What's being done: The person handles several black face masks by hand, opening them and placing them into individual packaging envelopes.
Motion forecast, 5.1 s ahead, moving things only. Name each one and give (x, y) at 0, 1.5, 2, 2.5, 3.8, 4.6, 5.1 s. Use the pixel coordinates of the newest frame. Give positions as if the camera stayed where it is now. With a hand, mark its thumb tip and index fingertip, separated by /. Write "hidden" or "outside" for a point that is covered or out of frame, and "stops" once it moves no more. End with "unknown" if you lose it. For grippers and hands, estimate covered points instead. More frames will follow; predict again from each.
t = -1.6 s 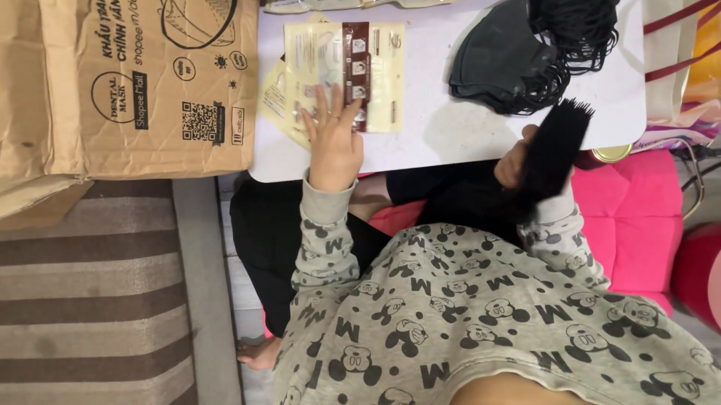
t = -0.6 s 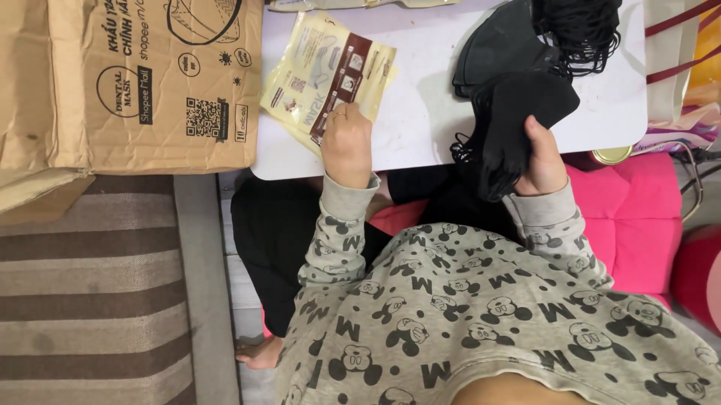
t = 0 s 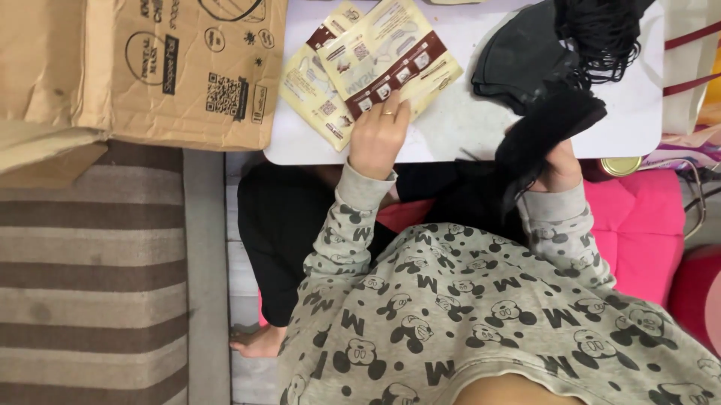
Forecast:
cream and brown mask envelope: (389, 62) hidden (422, 5) (441, 9) (473, 37) (433, 46) (416, 54)
stack of black face masks: (546, 135) (466, 90) (480, 93) (499, 97) (496, 118) (515, 68) (516, 70)
right hand: (542, 142)/(526, 119) (457, 70)/(442, 55) unknown

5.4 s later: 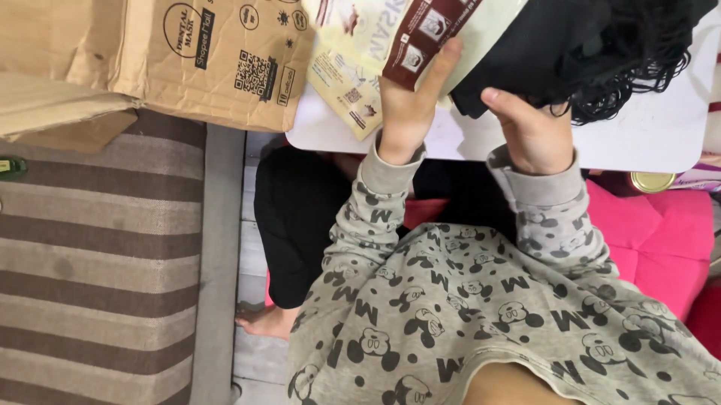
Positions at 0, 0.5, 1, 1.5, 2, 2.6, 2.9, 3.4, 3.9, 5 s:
cream and brown mask envelope: (417, 34) (458, 40) (452, 43) (463, 50) (448, 51) (466, 57) (452, 60) (458, 67) (512, 120) (538, 181)
stack of black face masks: (530, 54) (543, 47) (525, 41) (496, 56) (470, 55) (444, 53) (430, 57) (438, 66) hidden hidden
left hand: (458, 47)/(441, 20) (486, 71)/(462, 33) (480, 79)/(461, 43) (480, 98)/(471, 67) (457, 81)/(442, 50) (469, 88)/(454, 57) (469, 87)/(453, 60) (473, 103)/(462, 72) (535, 163)/(534, 132) (523, 180)/(510, 163)
right hand: (486, 94)/(513, 48) (482, 77)/(512, 37) (506, 82)/(515, 55) (515, 99)/(508, 72) (516, 89)/(521, 61) (504, 95)/(510, 56) (481, 107)/(475, 86) (498, 113)/(501, 111) (594, 133)/(578, 104) (577, 169)/(570, 174)

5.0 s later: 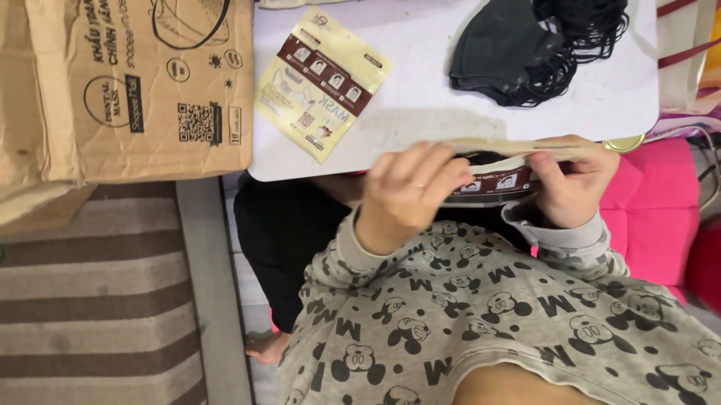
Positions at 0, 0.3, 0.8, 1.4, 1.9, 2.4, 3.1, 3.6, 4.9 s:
cream and brown mask envelope: (496, 171) (494, 172) (490, 165) (490, 173) (486, 181) (477, 173) (483, 128) (488, 170) (489, 183)
left hand: (476, 176)/(460, 161) (461, 180)/(440, 160) (458, 169)/(462, 159) (468, 188)/(440, 168) (432, 180)/(432, 164) (430, 179)/(416, 152) (486, 148)/(457, 120) (477, 178)/(473, 154) (461, 164)/(463, 168)
right hand: (534, 149)/(530, 155) (533, 146)/(530, 153) (531, 150)/(528, 139) (530, 155)/(519, 157) (546, 165)/(530, 154) (557, 147)/(531, 136) (538, 125)/(521, 109) (505, 176)/(501, 165) (486, 180)/(485, 166)

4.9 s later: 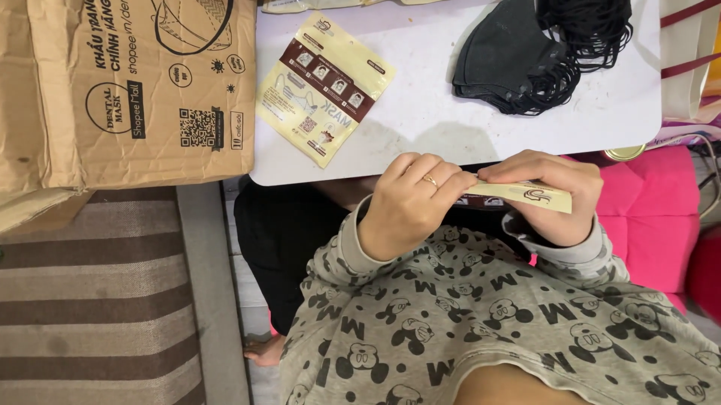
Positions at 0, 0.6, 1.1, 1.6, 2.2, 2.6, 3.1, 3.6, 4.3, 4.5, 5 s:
cream and brown mask envelope: (496, 194) (496, 168) hidden hidden hidden hidden hidden hidden hidden hidden hidden
small bunch of black face masks: hidden hidden hidden hidden (511, 52) (508, 54) (457, 85) (389, 70) (413, 74) (419, 74) (430, 74)
black face mask: hidden hidden hidden hidden hidden hidden (511, 53) (511, 53) (513, 59) (499, 58) (437, 71)
left hand: (468, 174)/(469, 178) (442, 172)/(430, 157) (430, 133)/(419, 97) (447, 112)/(445, 88) (437, 88)/(446, 75) (430, 87)/(440, 75) (422, 90)/(430, 67) (366, 89)/(359, 73) (387, 88)/(379, 76) (390, 88)/(387, 75) (395, 87)/(401, 72)
right hand: (492, 190)/(491, 176) (518, 190)/(522, 122) unknown

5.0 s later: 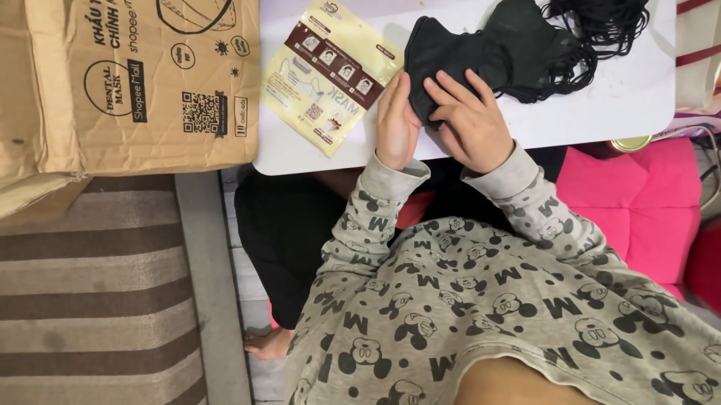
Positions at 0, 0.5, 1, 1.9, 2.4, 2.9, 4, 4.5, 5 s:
small bunch of black face masks: (439, 65) (394, 65) (402, 64) (407, 66) (440, 71) (455, 69) (416, 70) (430, 68) (440, 67)
black face mask: (448, 62) (394, 65) (402, 64) (407, 66) hidden hidden hidden hidden hidden
black face mask: (527, 45) (527, 45) (526, 40) (528, 43) (458, 71) (454, 70) (417, 69) (430, 68) hidden
black face mask: hidden hidden hidden hidden (529, 45) (529, 45) (530, 48) (509, 44) (444, 67)
left hand: (404, 78)/(409, 63) (375, 79)/(367, 56) (379, 79)/(374, 55) (385, 77)/(383, 55) (415, 81)/(424, 64) (409, 80)/(429, 65) (388, 77)/(397, 59) (403, 78)/(409, 60) (404, 76)/(419, 62)
right hand: (442, 120)/(436, 119) (482, 84)/(507, 41) (507, 78)/(506, 78) (521, 85)/(522, 84) (444, 124)/(429, 106) (447, 119)/(424, 103) (532, 75)/(537, 73) (509, 100)/(493, 100) (448, 116)/(427, 117)

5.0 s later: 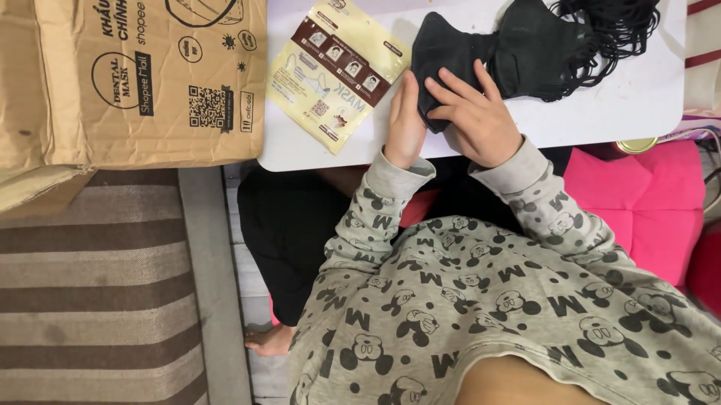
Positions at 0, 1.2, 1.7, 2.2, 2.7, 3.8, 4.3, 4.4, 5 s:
small bunch of black face masks: (448, 65) (430, 66) (443, 63) (443, 65) (426, 65) (427, 67) (439, 63) (442, 64) (412, 64)
black face mask: (453, 65) (430, 66) hidden hidden hidden hidden hidden hidden hidden
black face mask: (536, 47) (540, 44) (452, 60) (443, 65) (426, 65) (427, 67) hidden hidden hidden
black face mask: hidden hidden (537, 45) (537, 45) (537, 45) (548, 43) (443, 63) (442, 64) (412, 64)
left hand: (411, 74)/(427, 60) (402, 73)/(406, 55) (414, 81)/(422, 61) (399, 76)/(417, 58) (400, 74)/(395, 50) (403, 74)/(403, 53) (398, 77)/(411, 63) (397, 77)/(410, 65) (389, 75)/(384, 53)
right hand: (455, 115)/(434, 115) (539, 73)/(547, 78) (440, 120)/(443, 120) (449, 120)/(446, 121) (498, 92)/(514, 45) (578, 61)/(579, 59) (446, 115)/(435, 113) (445, 117)/(434, 116) (498, 92)/(513, 52)

